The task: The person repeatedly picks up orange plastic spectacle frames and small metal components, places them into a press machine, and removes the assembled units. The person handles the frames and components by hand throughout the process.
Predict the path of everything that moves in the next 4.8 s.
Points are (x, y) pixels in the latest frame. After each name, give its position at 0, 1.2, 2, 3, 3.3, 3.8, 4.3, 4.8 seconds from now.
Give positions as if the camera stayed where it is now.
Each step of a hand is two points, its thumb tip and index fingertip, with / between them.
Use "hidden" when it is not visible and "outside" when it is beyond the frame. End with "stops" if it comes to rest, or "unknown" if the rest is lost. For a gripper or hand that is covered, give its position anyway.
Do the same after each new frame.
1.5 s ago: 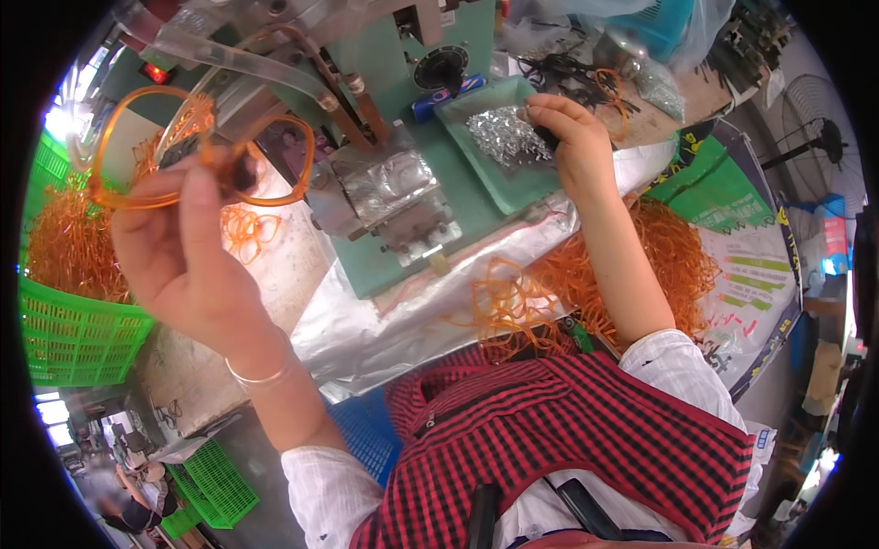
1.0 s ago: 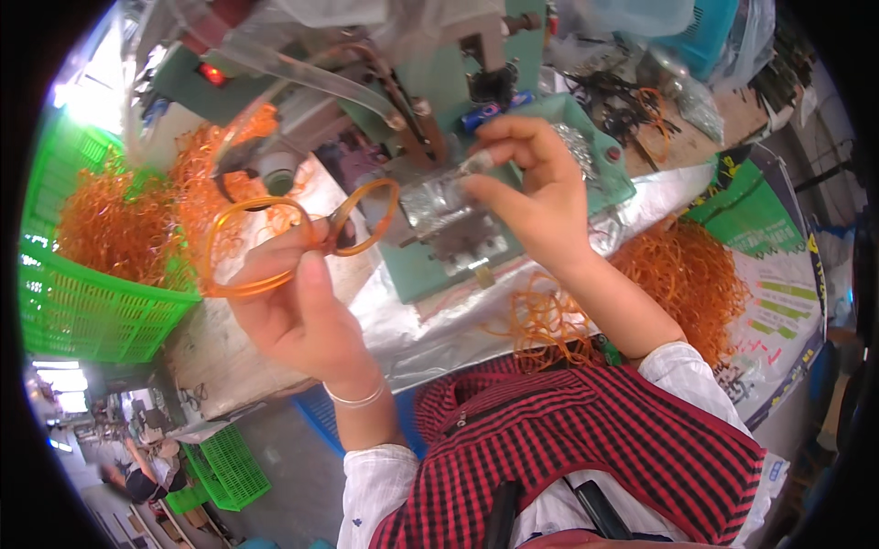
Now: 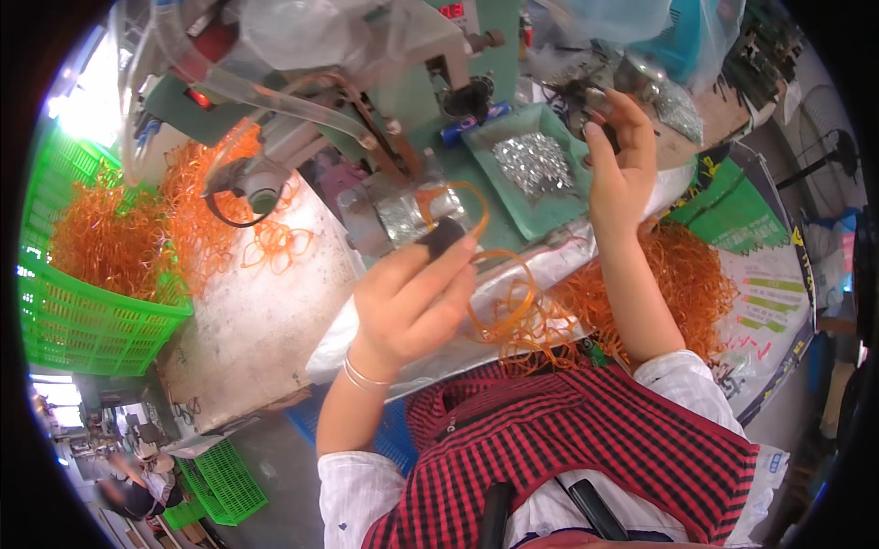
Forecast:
orange spectacle frame: (277, 244) (281, 256) (286, 264) (473, 254) stops
orange spectacle frame: hidden hidden hidden hidden hidden hidden (278, 240) (268, 259)
left hand: (459, 265)/(470, 267) (272, 236)/(269, 240) (278, 274)/(277, 268) (461, 277)/(467, 271) (350, 213)/(280, 200) (274, 196)/(261, 195) (262, 238)/(257, 231) (252, 283)/(238, 276)
right hand: (585, 129)/(609, 93) (562, 187)/(562, 178) (439, 187)/(439, 142) (558, 188)/(559, 182) (540, 165)/(538, 155) (517, 155)/(512, 144) (536, 195)/(526, 181) (436, 188)/(433, 138)

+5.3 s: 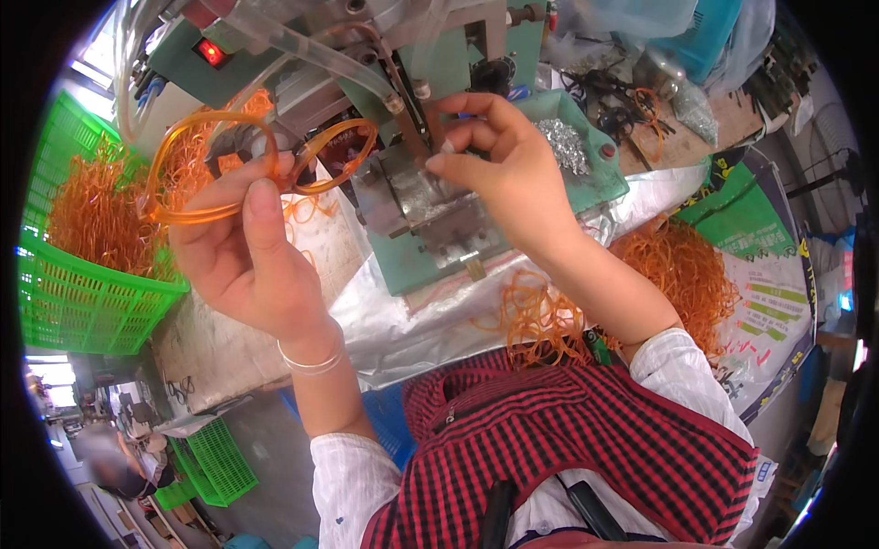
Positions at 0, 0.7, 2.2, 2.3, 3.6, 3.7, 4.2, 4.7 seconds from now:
orange spectacle frame: (282, 167) (332, 188) (515, 224) (515, 224) hidden hidden hidden hidden
orange spectacle frame: hidden hidden (250, 211) (248, 214) (262, 180) (315, 206) (499, 233) (483, 238)
bunch of orange spectacle frames: (541, 318) (541, 318) (541, 318) (541, 318) (541, 318) (541, 318) (541, 318) (609, 314)
left hand: (247, 191)/(233, 174) (289, 207)/(271, 197) (265, 243)/(265, 244) (254, 225)/(253, 227) (230, 196)/(222, 188) (308, 222)/(304, 215) (485, 263)/(489, 251) (612, 332)/(603, 286)
right hand: (434, 167)/(441, 112) (471, 176)/(450, 112) (572, 160)/(569, 146) (559, 152)/(556, 141) (435, 171)/(437, 112) (466, 192)/(459, 121) (567, 185)/(572, 176) (577, 136)/(570, 118)

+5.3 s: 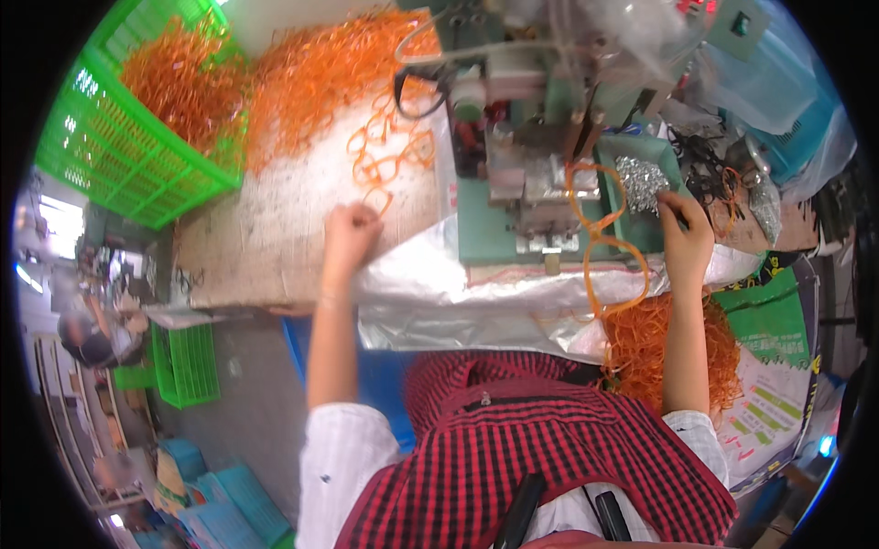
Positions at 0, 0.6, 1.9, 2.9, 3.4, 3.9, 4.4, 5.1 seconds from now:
orange spectacle frame: (365, 210) (404, 180) (612, 241) (606, 230) (606, 230) hidden hidden hidden
orange spectacle frame: hidden hidden hidden (404, 149) (391, 168) (431, 124) (577, 237) (566, 237)
orange spectacle frame: hidden hidden hidden hidden hidden hidden (445, 200) (380, 205)
left hand: (380, 227)/(374, 224) (399, 185)/(391, 184) (580, 262)/(597, 249) (411, 135)/(408, 138) (396, 152)/(392, 152) (448, 126)/(456, 114) (581, 247)/(596, 245) (363, 167)/(351, 178)
right hand: (666, 206)/(665, 195) (586, 162)/(597, 123) (644, 221)/(647, 221) (659, 204)/(659, 193) (590, 159)/(604, 116) (591, 189)/(602, 130) (652, 230)/(655, 221) (657, 226)/(659, 221)

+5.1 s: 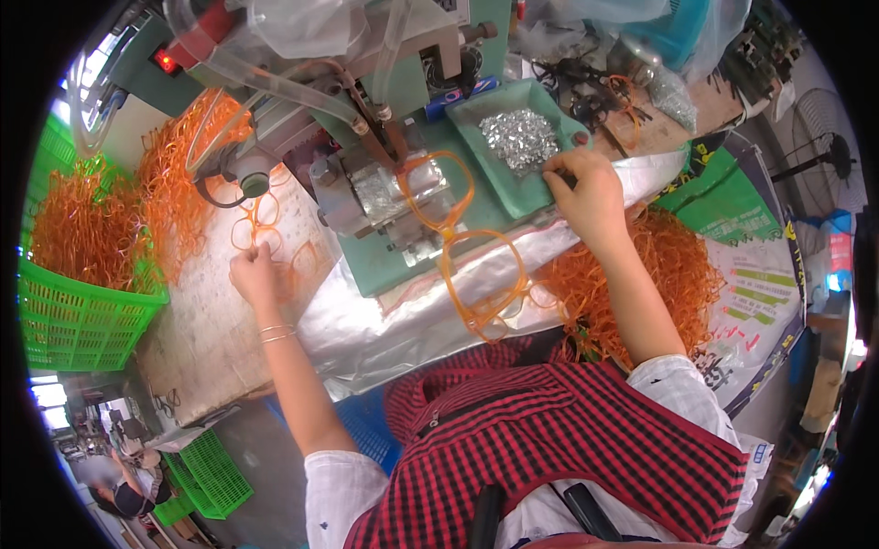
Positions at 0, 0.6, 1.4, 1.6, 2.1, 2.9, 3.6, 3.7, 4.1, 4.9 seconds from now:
orange spectacle frame: (286, 268) (214, 243) (185, 231) (177, 239) (226, 157) (333, 218) (467, 227) (461, 224) stops
left hand: (258, 237)/(254, 251) (193, 235)/(209, 227) (177, 194)/(182, 201) (154, 231)/(160, 226) (207, 172)/(196, 169) (336, 231)/(324, 231) (464, 253)/(460, 248) (466, 283)/(455, 269) (259, 208)/(253, 189) (303, 234)/(302, 229)
right hand: (554, 173)/(553, 167) (561, 160)/(560, 154) (572, 147)/(563, 134) (578, 163)/(575, 152) (408, 163)/(424, 112) (461, 191)/(432, 133) (532, 171)/(533, 165) (536, 169)/(536, 163) (522, 148)/(517, 137) (542, 177)/(535, 160)

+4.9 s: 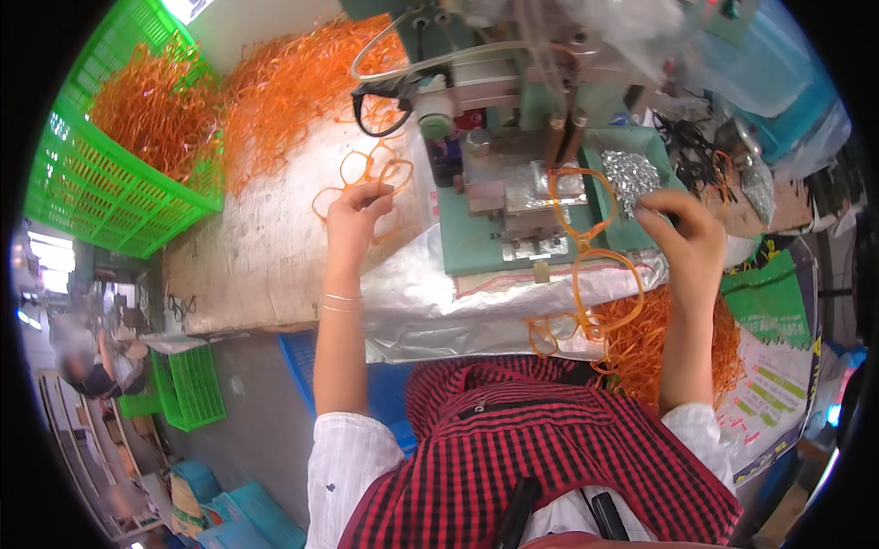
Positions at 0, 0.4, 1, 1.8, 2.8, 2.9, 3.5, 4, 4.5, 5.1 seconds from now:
orange spectacle frame: (354, 206) (358, 217) (576, 285) (582, 248) (582, 248) (582, 248) (582, 248) hidden hidden hidden
orange spectacle frame: hidden hidden (355, 181) (355, 181) (342, 188) (341, 192) (369, 130) (399, 139) (403, 84) (549, 239)
left hand: (388, 196)/(387, 191) (353, 217)/(321, 191) (568, 268)/(574, 283) (426, 223)/(427, 213) (349, 179)/(347, 173) (339, 175)/(337, 170) (346, 138)/(341, 129) (370, 143)/(358, 126) (368, 87)/(359, 80) (541, 246)/(555, 237)
right hand: (644, 219)/(643, 201) (562, 164)/(571, 119) (639, 217)/(635, 198) (641, 220)/(644, 217) (684, 237)/(684, 225) (670, 230)/(669, 216) (557, 163)/(560, 116) (546, 159)/(563, 116) (544, 168)/(570, 136) (623, 171)/(637, 124)

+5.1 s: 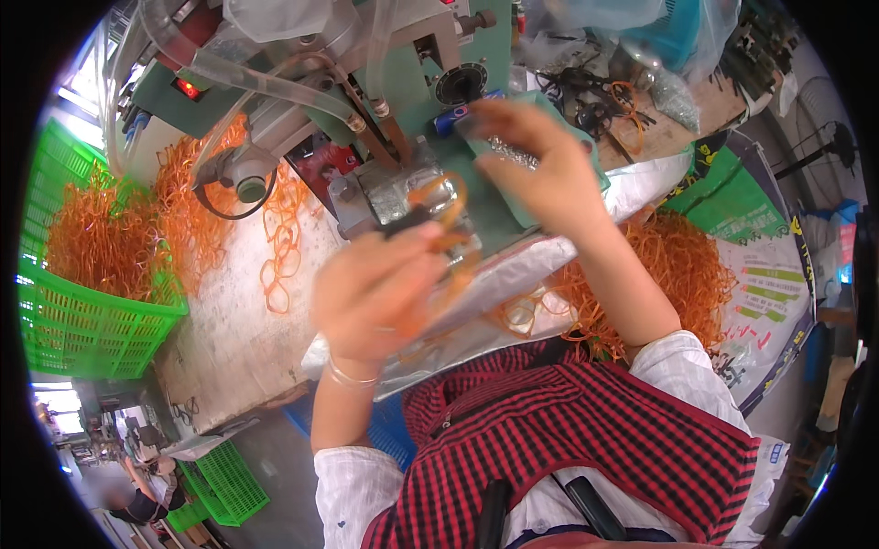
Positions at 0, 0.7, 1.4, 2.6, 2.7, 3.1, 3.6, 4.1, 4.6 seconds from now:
orange spectacle frame: (439, 247) (486, 232) (486, 232) hidden hidden hidden hidden hidden hidden
orange spectacle frame: hidden hidden hidden (259, 195) (257, 216) (303, 152) (481, 230) (474, 236) (492, 228)
left hand: (423, 259)/(421, 250) (365, 303)/(348, 298) (307, 170)/(303, 170) (236, 225)/(224, 209) (238, 232)/(223, 219) (263, 194)/(243, 189) (455, 256)/(465, 255) (457, 255)/(462, 253) (267, 263)/(267, 249)
right hand: (495, 151)/(494, 99) (547, 146)/(546, 138) (530, 150)/(529, 138) (415, 172)/(422, 128) (415, 171)/(426, 130) (424, 169)/(436, 139) (540, 186)/(528, 171) (529, 169)/(529, 162) (537, 138)/(530, 127)

